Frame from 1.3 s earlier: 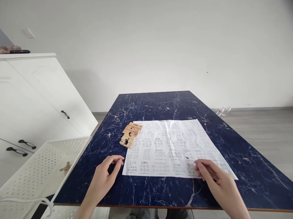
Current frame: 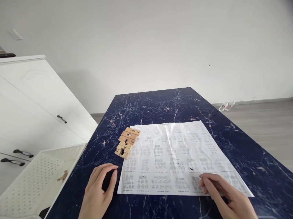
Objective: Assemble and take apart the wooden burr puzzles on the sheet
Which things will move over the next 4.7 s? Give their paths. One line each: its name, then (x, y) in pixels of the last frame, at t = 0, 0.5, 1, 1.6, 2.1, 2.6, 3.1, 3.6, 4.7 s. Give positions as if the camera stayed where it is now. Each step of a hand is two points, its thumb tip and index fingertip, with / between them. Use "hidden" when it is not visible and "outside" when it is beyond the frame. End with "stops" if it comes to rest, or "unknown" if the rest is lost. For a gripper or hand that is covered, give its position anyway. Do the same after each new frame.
wooden puzzle piece with closed slot: (133, 131) (133, 131) (133, 131) (137, 130) (156, 138) (169, 151) (171, 152) (167, 150) (157, 143)
reddish notched wooden puzzle piece: (130, 135) (130, 135) (130, 135) (135, 134) (155, 144) (169, 159) (172, 161) stops
notched wooden puzzle piece with black mark: (127, 140) (127, 140) (128, 140) (133, 139) (154, 150) (168, 167) (172, 171) (172, 171) (172, 175)
left hand: (116, 174)/(116, 169) (126, 143)/(127, 141) (129, 137)/(130, 132) (133, 137)/(135, 133) (152, 149)/(148, 144) (167, 168)/(161, 159) (174, 162)/(167, 157) (168, 153)/(159, 157) (155, 147)/(160, 146)

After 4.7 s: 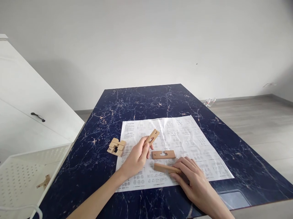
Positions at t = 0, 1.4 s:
wooden puzzle piece with closed slot: (152, 138) (161, 148)
notched wooden puzzle piece with black mark: (167, 168) (169, 156)
left hand: (150, 142)/(155, 141) (158, 158)/(165, 143)
right hand: (173, 172)/(172, 175) (177, 162)/(171, 165)

